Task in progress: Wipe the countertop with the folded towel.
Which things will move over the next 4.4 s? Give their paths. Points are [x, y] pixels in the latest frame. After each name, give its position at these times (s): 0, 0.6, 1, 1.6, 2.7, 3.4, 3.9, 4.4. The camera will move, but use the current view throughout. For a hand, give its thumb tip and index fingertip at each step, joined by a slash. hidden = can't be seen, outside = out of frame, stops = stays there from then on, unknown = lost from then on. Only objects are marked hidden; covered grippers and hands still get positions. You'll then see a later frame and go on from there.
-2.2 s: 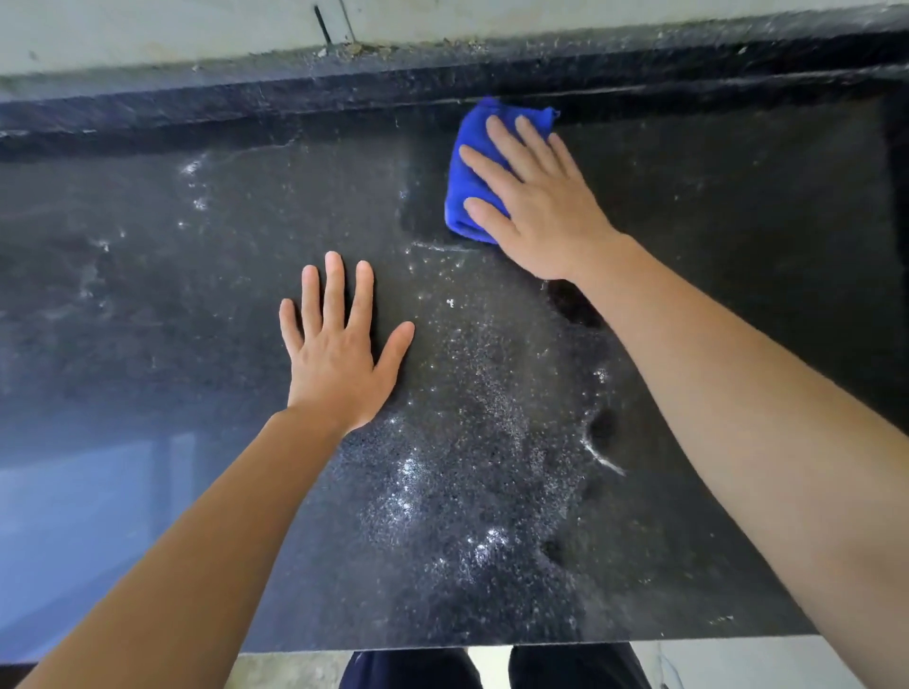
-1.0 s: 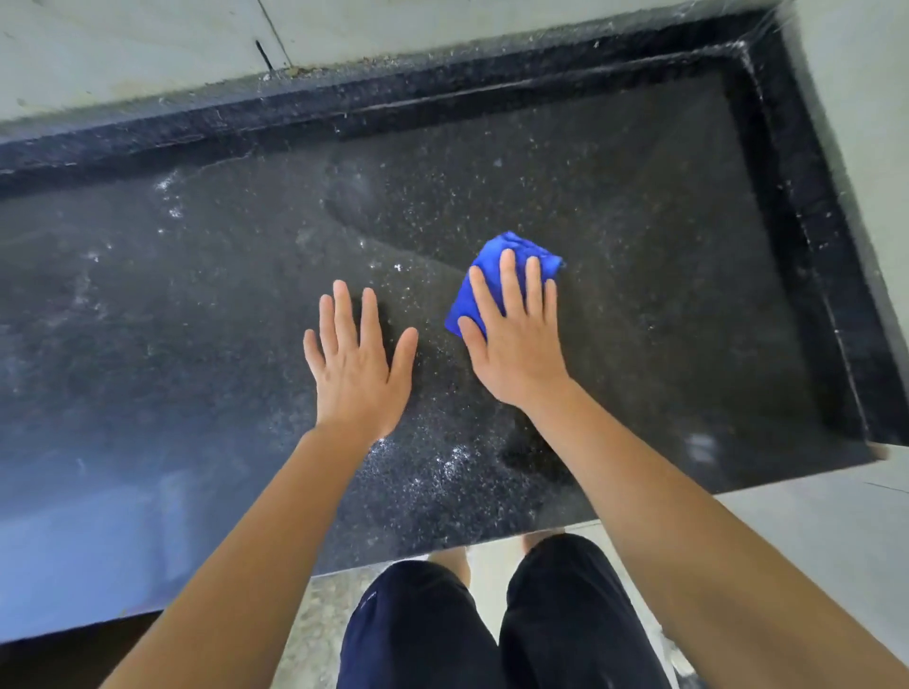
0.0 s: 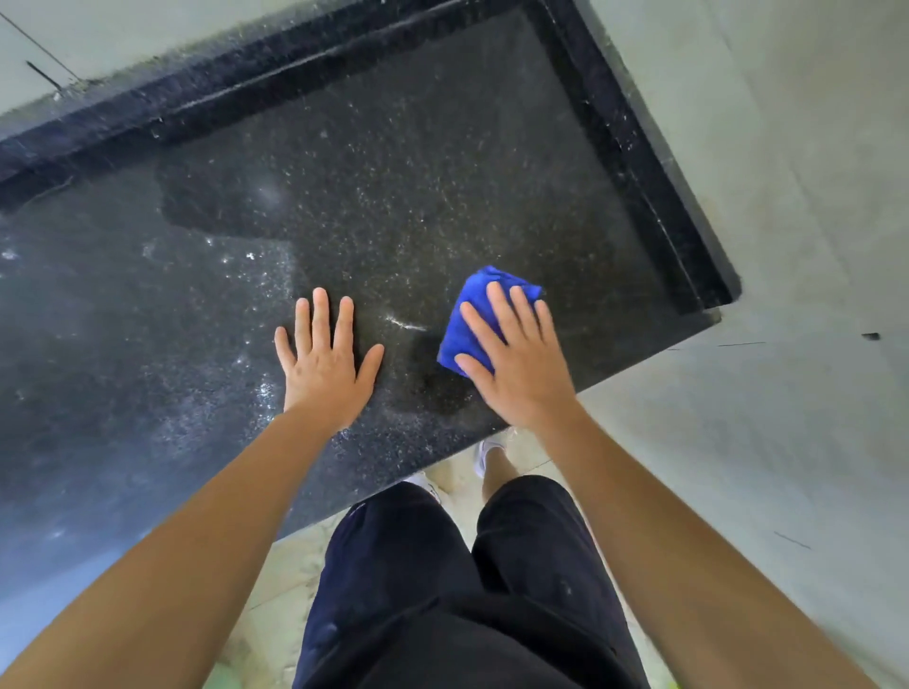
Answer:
blue folded towel: [489, 324] [532, 197] [603, 336] [544, 374] [451, 360] [351, 341] [327, 221] [350, 273]
left hand: [374, 346]/[339, 301] [372, 366]/[328, 328] [465, 379]/[428, 342] [405, 429]/[369, 390] [280, 462]/[229, 435] [247, 445]/[201, 422] [177, 377]/[119, 354] [172, 376]/[114, 353]
right hand: [467, 356]/[475, 311] [493, 219]/[517, 178] [586, 372]/[589, 324] [514, 404]/[524, 356] [436, 402]/[435, 351] [355, 381]/[337, 340] [310, 258]/[305, 210] [344, 313]/[337, 270]

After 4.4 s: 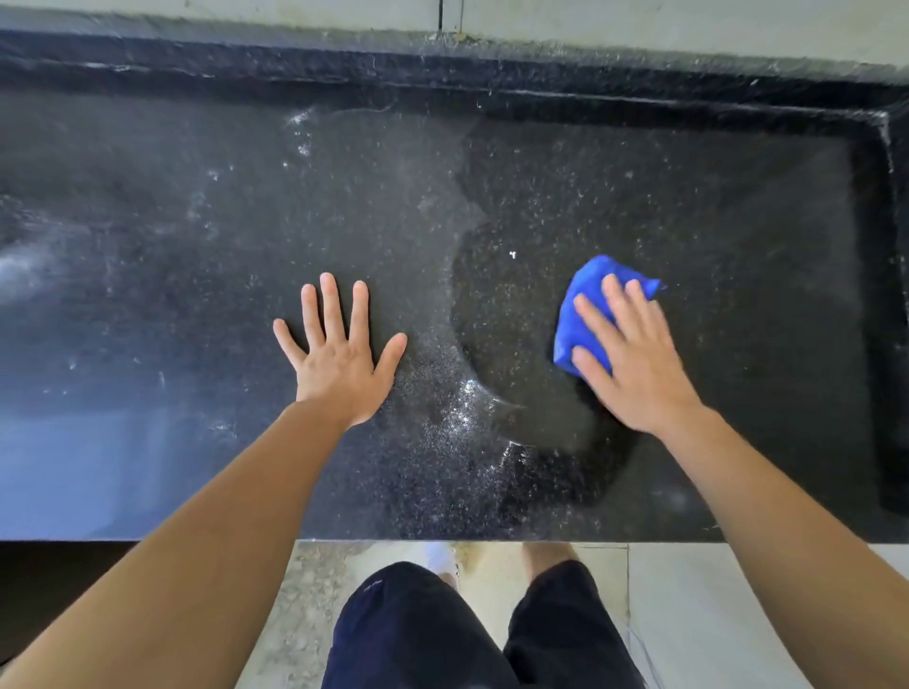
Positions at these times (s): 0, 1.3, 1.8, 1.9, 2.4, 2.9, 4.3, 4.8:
blue folded towel: [602, 317] [418, 205] [498, 132] [448, 133] [523, 144] [237, 136] [332, 159] [504, 287]
left hand: [398, 333]/[353, 284] [398, 333]/[353, 285] [398, 334]/[353, 286] [400, 332]/[353, 285] [308, 284]/[237, 223] [306, 297]/[234, 220] [315, 307]/[242, 224] [315, 310]/[231, 233]
right hand: [579, 351]/[583, 305] [413, 246]/[398, 203] [474, 158]/[474, 121] [426, 159]/[422, 117] [492, 170]/[502, 127] [216, 167]/[218, 124] [303, 194]/[313, 149] [476, 306]/[500, 255]

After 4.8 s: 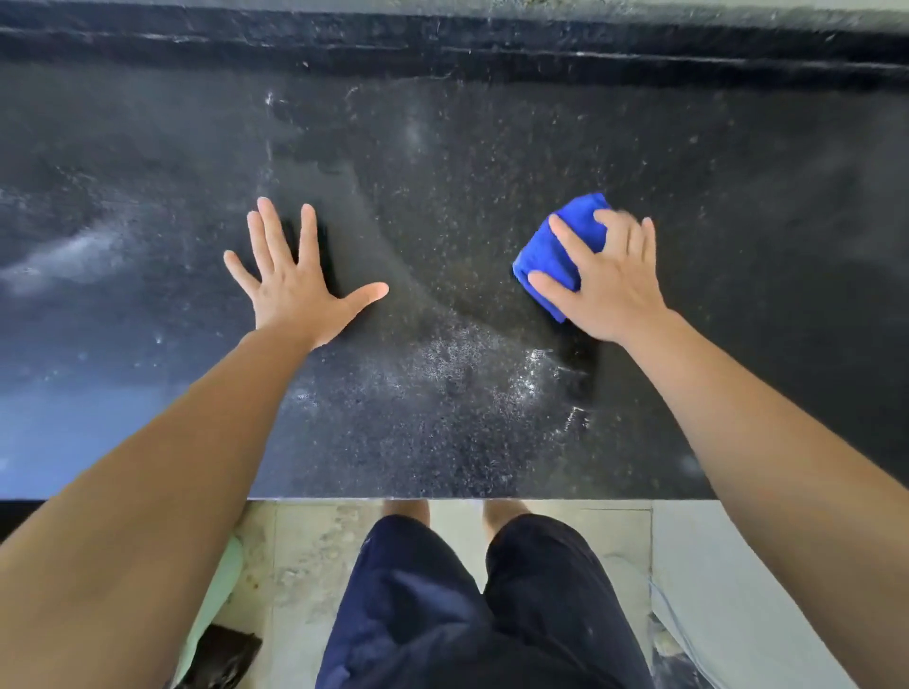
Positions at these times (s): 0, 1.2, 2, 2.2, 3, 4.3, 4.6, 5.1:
blue folded towel: [568, 257] [574, 335] [628, 441] [657, 427] [659, 416] [495, 334] [452, 271] [556, 333]
left hand: [389, 282]/[305, 208] [450, 431]/[405, 379] [452, 432]/[409, 377] [451, 431]/[407, 377] [399, 431]/[389, 389] [283, 420]/[234, 379] stops
right hand: [541, 276]/[562, 225] [552, 372]/[558, 322] [616, 484]/[601, 437] [698, 466]/[664, 440] [630, 433]/[643, 430] [503, 362]/[500, 325] [433, 298]/[441, 259] [545, 354]/[561, 310]

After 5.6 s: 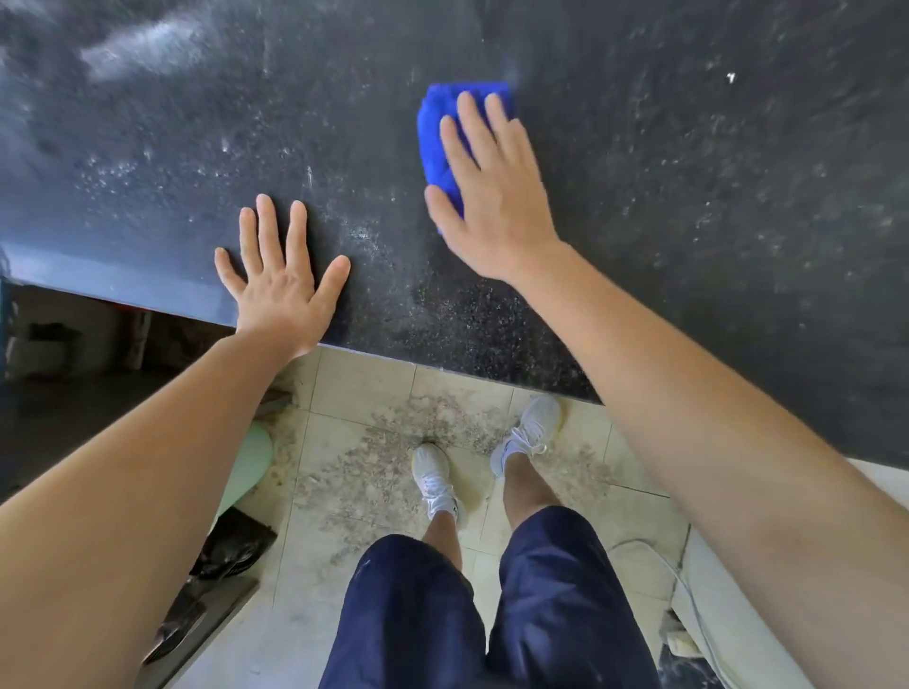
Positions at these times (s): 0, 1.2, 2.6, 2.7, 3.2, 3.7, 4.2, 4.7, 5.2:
blue folded towel: [466, 145] [560, 230] [563, 95] [555, 48] [379, 84] outside outside outside [321, 39]
left hand: [341, 259]/[294, 209] [313, 254]/[294, 209] [194, 219]/[169, 173] [195, 220]/[168, 172] [209, 98]/[163, 44] [254, 67]/[206, 18] [253, 66]/[206, 18] [253, 66]/[206, 16] [247, 70]/[207, 19]
right hand: [435, 191]/[457, 132] [529, 266]/[568, 220] [528, 139]/[578, 92] [505, 83]/[560, 43] [408, 143]/[403, 89] outside outside outside [351, 79]/[327, 56]

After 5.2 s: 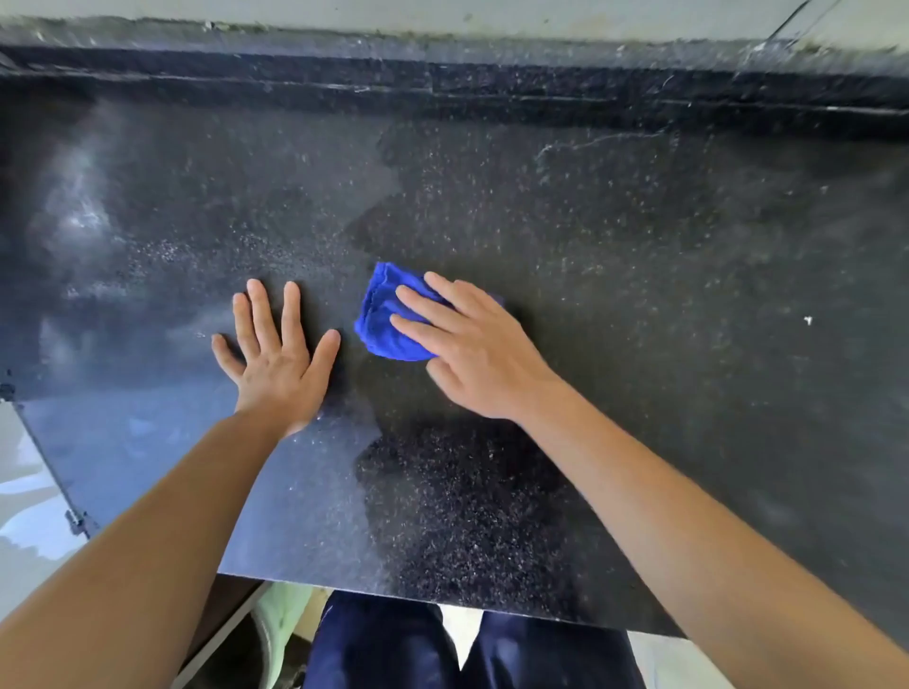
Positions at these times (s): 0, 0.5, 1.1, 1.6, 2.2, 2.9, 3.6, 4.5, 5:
blue folded towel: [408, 313] [446, 203] [361, 156] [404, 172] [266, 135] [279, 132] [285, 303] [242, 264] [136, 273]
left hand: [331, 333]/[288, 286] [331, 331]/[287, 284] [165, 292]/[123, 245] [153, 285]/[120, 246] [150, 283]/[121, 244] [150, 284]/[121, 244] [149, 284]/[118, 244] [79, 342]/[48, 307] [82, 342]/[53, 307]
right hand: [442, 352]/[411, 320] [415, 255]/[435, 203] [313, 177]/[379, 162] [392, 201]/[425, 162] [286, 182]/[292, 147] [279, 171]/[296, 126] [260, 318]/[283, 261] [190, 296]/[223, 240] [109, 292]/[124, 236]

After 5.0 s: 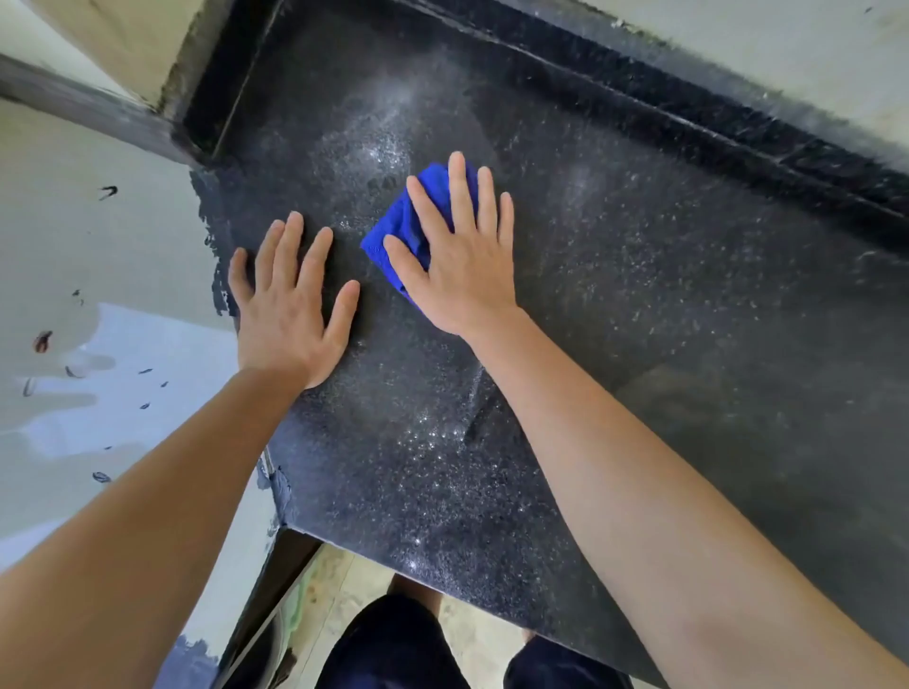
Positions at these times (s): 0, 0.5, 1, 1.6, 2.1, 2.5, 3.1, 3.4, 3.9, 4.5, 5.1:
blue folded towel: [426, 230] [464, 156] [538, 201] [333, 48] [497, 97] [321, 20] [432, 83] [417, 192] [317, 149] [304, 49] [312, 45]
left hand: [348, 282]/[317, 233] [346, 279]/[317, 231] [325, 240]/[279, 186] [324, 215]/[280, 172] [323, 218]/[280, 174] [322, 217]/[280, 175] [319, 217]/[278, 173] [312, 214]/[267, 169] [247, 290]/[179, 249] [256, 291]/[195, 255] [256, 292]/[196, 257]
right hand: [401, 241]/[424, 188] [445, 155]/[476, 107] [535, 203]/[555, 166] [303, 77]/[309, 29] [481, 119]/[494, 77] [279, 51]/[298, 2] [413, 121]/[406, 85] [388, 235]/[407, 223] [296, 195]/[288, 132] [272, 82]/[273, 29] [283, 85]/[284, 31]

